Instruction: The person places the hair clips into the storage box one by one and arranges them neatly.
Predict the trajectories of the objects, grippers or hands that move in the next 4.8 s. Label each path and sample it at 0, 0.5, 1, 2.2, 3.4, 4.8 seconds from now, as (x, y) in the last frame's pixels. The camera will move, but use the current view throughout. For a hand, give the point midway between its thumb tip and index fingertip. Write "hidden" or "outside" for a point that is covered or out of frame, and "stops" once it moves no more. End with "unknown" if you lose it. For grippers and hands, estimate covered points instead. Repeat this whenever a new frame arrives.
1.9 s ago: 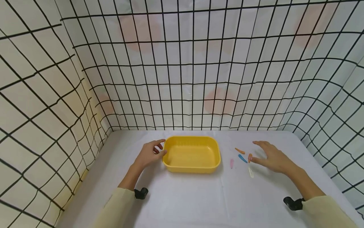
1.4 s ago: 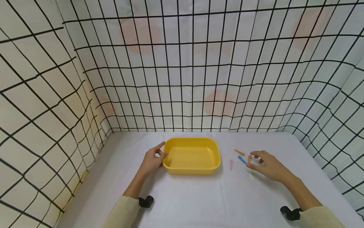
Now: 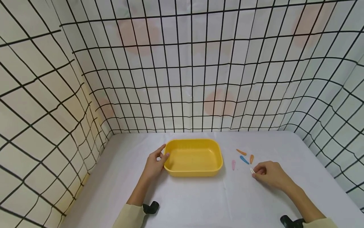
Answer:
white hair clip: (253, 172) (251, 170) (246, 164) (219, 150) (189, 153) (177, 161)
right hand: (255, 174) (253, 171) (248, 163) (223, 150) (193, 153) (180, 160)

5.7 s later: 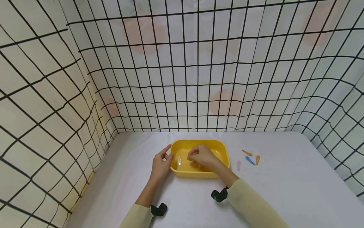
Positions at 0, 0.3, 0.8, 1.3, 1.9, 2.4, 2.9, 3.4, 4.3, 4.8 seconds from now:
right hand: (191, 157) (199, 154) (216, 148) (240, 145) (257, 151) (260, 153) (260, 157) (260, 164) (265, 166) (263, 161)

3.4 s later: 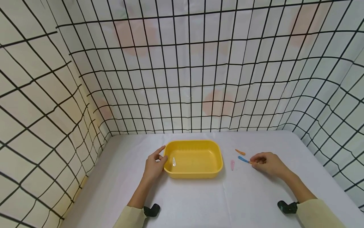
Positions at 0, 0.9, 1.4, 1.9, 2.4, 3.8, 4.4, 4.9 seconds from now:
orange hair clip: (253, 163) (253, 162) (252, 158) (244, 154) (231, 151) (202, 152) (191, 155) (183, 158)
right hand: (253, 163) (257, 164) (256, 160) (248, 156) (234, 152) (204, 151) (193, 155) (187, 159)

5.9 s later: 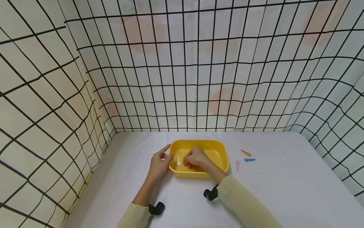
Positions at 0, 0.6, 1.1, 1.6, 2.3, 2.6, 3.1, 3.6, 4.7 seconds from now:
right hand: (187, 162) (188, 162) (192, 159) (202, 153) (223, 147) (233, 148) (241, 154) (249, 159) (251, 159)

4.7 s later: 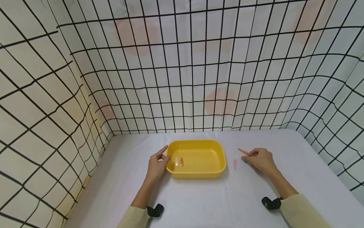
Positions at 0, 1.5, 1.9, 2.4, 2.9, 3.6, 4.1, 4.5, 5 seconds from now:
blue hair clip: (245, 158) (248, 156) (248, 155) (242, 153) (233, 150) (217, 149) (206, 151) (199, 153) (193, 156)
right hand: (247, 158) (251, 158) (250, 156) (245, 153) (236, 149) (220, 149) (209, 151) (201, 153) (196, 156)

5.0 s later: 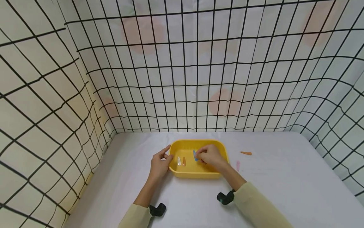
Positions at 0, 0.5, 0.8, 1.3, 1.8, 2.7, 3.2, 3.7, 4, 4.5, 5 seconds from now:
blue hair clip: (196, 156) (191, 160) (191, 161) stops
right hand: (199, 156) (194, 160) (194, 161) (193, 162) (194, 161) (210, 151) (226, 147) (241, 146) (246, 146) (249, 149) (248, 153)

